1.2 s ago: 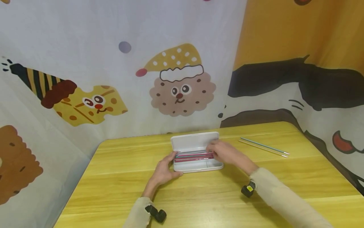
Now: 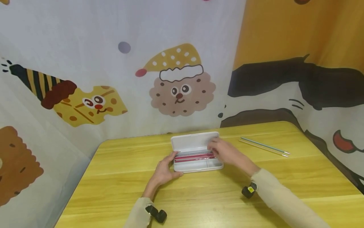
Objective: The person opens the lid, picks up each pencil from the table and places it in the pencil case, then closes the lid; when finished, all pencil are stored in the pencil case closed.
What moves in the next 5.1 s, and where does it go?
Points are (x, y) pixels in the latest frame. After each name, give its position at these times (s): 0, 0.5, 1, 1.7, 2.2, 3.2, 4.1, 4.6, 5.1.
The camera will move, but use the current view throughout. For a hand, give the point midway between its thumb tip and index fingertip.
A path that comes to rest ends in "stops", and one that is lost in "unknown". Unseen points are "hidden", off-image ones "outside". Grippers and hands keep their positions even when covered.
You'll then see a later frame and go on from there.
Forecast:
yellow pencil: (262, 148) (262, 148) (262, 148) (262, 148) (262, 148) (258, 149) (245, 151) (235, 151) (226, 151)
right hand: (212, 151) (245, 146) (270, 151) (276, 153) (276, 154) (272, 155) (262, 155) (255, 155) (243, 154)

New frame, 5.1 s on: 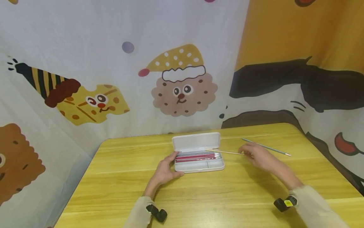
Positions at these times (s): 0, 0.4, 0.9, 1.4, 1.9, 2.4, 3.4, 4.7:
yellow pencil: (227, 152) (218, 153) (209, 154) (200, 155) (198, 156) stops
right hand: (244, 155) (234, 154) (225, 154) (219, 155) (215, 155) (213, 156) (257, 146) (279, 153)

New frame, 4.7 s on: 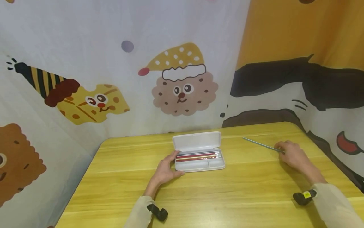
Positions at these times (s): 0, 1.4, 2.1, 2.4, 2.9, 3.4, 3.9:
blue pencil: (266, 146) (254, 150) (236, 151) (229, 151) (216, 151) (202, 152) (198, 153)
right hand: (280, 152) (270, 154) (255, 154) (246, 153) (235, 152) (224, 151) (216, 151)

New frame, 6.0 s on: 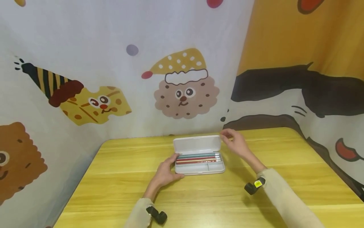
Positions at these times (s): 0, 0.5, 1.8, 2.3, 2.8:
left hand: (183, 165) (182, 165) (173, 150) (178, 153) (179, 158)
right hand: (222, 135) (218, 135) (220, 145) (221, 151) (222, 157)

